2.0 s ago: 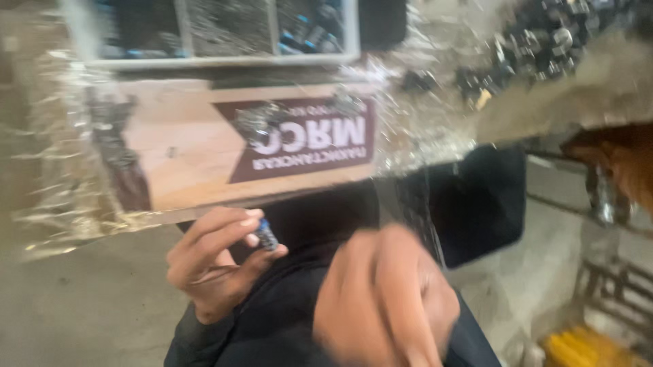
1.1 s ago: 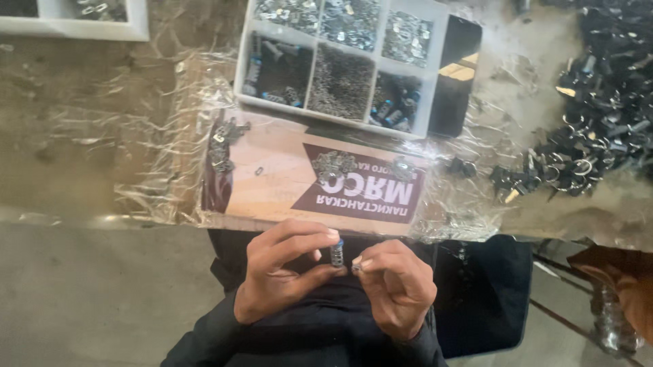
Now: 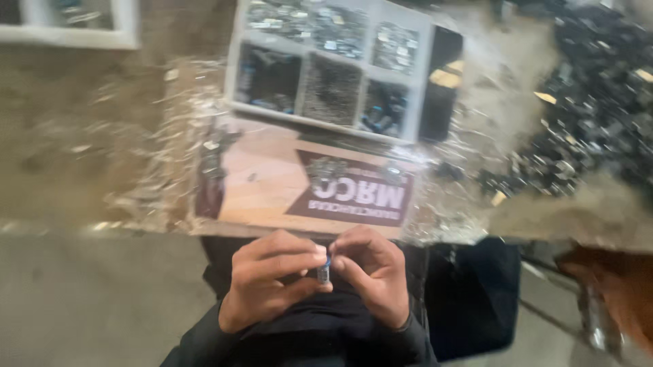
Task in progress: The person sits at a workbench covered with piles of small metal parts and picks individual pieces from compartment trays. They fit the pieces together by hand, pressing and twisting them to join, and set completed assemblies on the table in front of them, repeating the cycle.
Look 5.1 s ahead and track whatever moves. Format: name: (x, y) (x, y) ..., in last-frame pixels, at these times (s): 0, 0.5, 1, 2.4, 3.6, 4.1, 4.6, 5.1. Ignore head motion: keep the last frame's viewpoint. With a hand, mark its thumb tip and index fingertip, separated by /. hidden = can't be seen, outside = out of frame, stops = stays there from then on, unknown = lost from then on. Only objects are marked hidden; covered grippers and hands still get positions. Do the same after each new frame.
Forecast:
blue-capped metal lock cylinder: (323, 270) (212, 251) (316, 260) (307, 257) (328, 263) (332, 266) (335, 266) (340, 262)
small flat metal lock wafer: (252, 176) (295, 216) (339, 258) hidden hidden hidden hidden hidden
left hand: (324, 281)/(318, 254) (232, 264)/(203, 239) (316, 274)/(310, 243) (313, 273)/(302, 239) (331, 279)/(325, 246) (333, 278)/(330, 249) (337, 283)/(335, 247) (339, 277)/(337, 245)
right hand: (333, 260)/(335, 244) (251, 227)/(253, 189) (343, 263)/(349, 257) (318, 228)/(326, 205) (349, 267)/(354, 260) (350, 277)/(357, 275) (348, 272)/(360, 278) (353, 258)/(357, 238)

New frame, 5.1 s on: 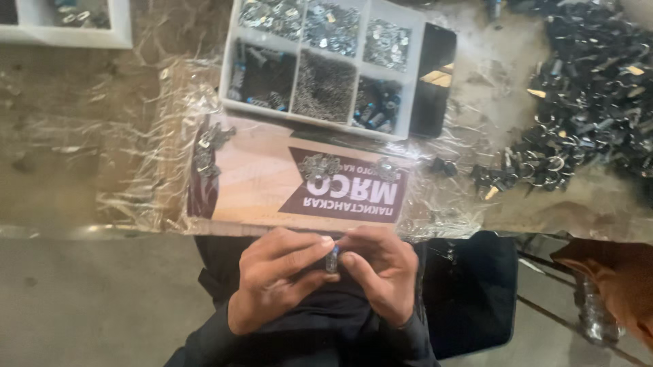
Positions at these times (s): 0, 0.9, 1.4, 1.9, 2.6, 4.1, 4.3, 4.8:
blue-capped metal lock cylinder: (332, 260) (346, 227) (346, 236) (346, 247) (334, 239) hidden hidden hidden
black-headed key with ring: (442, 167) (394, 242) (388, 242) (378, 253) (357, 246) hidden hidden hidden
left hand: (331, 275)/(328, 243) (332, 234)/(340, 222) (337, 240)/(344, 230) (337, 253)/(343, 243) (324, 246)/(320, 229) (306, 195)/(303, 180) (291, 180)/(286, 169) (291, 177)/(288, 171)
right hand: (346, 256)/(350, 236) (395, 230)/(398, 218) (374, 246)/(380, 231) (356, 257)/(358, 241) (356, 245)/(355, 231) (513, 144)/(538, 130) (544, 99)/(569, 89) (534, 103)/(536, 91)

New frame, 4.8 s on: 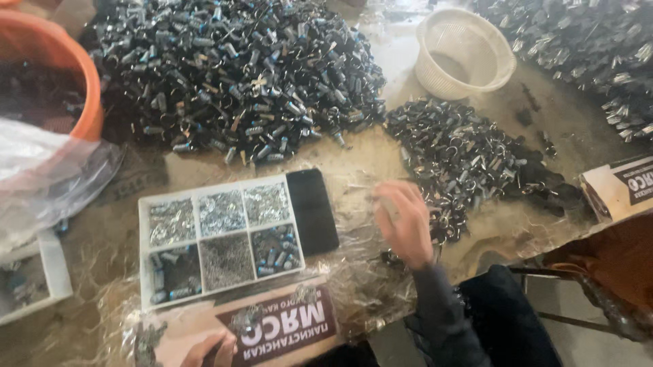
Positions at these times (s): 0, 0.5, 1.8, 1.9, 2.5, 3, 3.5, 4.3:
blue-capped metal lock cylinder: hidden hidden hidden hidden (227, 342) (219, 329) (197, 267) (202, 275)
left hand: (237, 330)/(234, 324) (205, 356)/(196, 344) (180, 273)/(175, 261) (177, 272)/(174, 260) (212, 355)/(212, 329) (221, 348)/(206, 318) (203, 277)/(190, 248) (209, 281)/(192, 264)
right hand: (380, 207)/(377, 199) (352, 267)/(349, 259) (270, 338)/(269, 331) (264, 339)/(263, 330) (227, 335)/(231, 318) (229, 326)/(228, 310) (216, 258)/(218, 252) (219, 266)/(219, 264)

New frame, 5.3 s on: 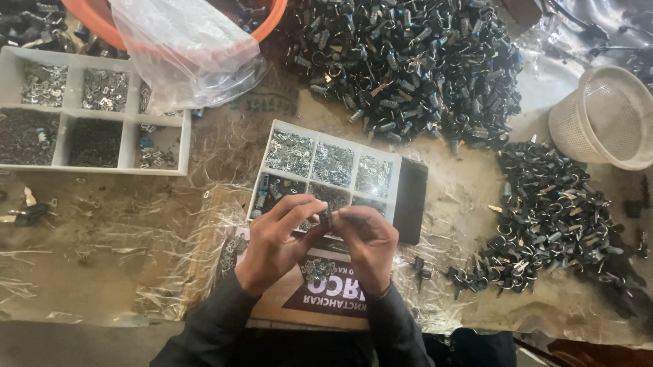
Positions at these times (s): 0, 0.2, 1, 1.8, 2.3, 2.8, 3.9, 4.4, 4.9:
right hand: (340, 220)/(341, 211) (340, 217)/(342, 209) (338, 216)/(346, 207) (334, 207)/(337, 206) (329, 216)/(329, 212) (330, 222)/(331, 216) (328, 210)/(327, 205) (327, 214)/(327, 206) (326, 215)/(325, 209)

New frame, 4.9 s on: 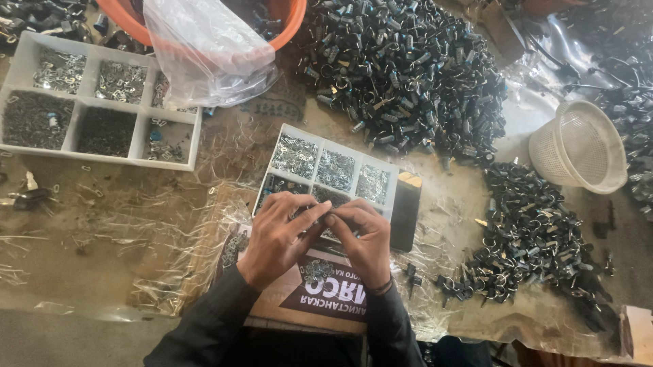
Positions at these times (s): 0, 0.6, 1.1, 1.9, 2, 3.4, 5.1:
blue-capped metal lock cylinder: (325, 217) (327, 219) (322, 213) (322, 213) (322, 215) (326, 220) (322, 240)
left hand: (321, 226)/(326, 202) (314, 230)/(329, 205) (322, 224)/(321, 200) (322, 226)/(322, 200) (321, 225)/(322, 200) (329, 229)/(326, 207) (327, 243)/(322, 231)
right hand: (330, 218)/(329, 213) (329, 220)/(329, 215) (336, 202)/(339, 195) (338, 205)/(340, 200) (339, 207)/(342, 203) (349, 285)/(356, 270) outside

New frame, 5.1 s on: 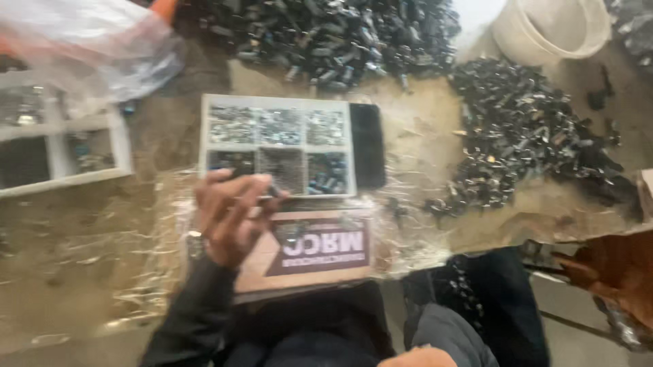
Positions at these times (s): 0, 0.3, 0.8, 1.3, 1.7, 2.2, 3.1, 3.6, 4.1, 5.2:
blue-capped metal lock cylinder: (272, 190) (255, 247) (297, 318) (222, 298) (273, 294) (319, 296) (330, 302) (260, 281) (187, 304) (296, 289)
left hand: (282, 192)/(266, 179) (277, 253)/(244, 239) (299, 327)/(286, 309) (242, 303)/(210, 288) (286, 308)/(267, 281) (326, 312)/(310, 282) (337, 315)/(328, 290) (273, 291)/(249, 269) (212, 298)/(180, 293) (304, 303)/(290, 273)
right hand: outside outside (310, 324)/(310, 307) (292, 281)/(301, 254) (306, 293)/(299, 281) (348, 292)/(351, 286) (338, 315)/(335, 296) (300, 282)/(302, 268) (205, 272)/(214, 226) (306, 287)/(308, 277)

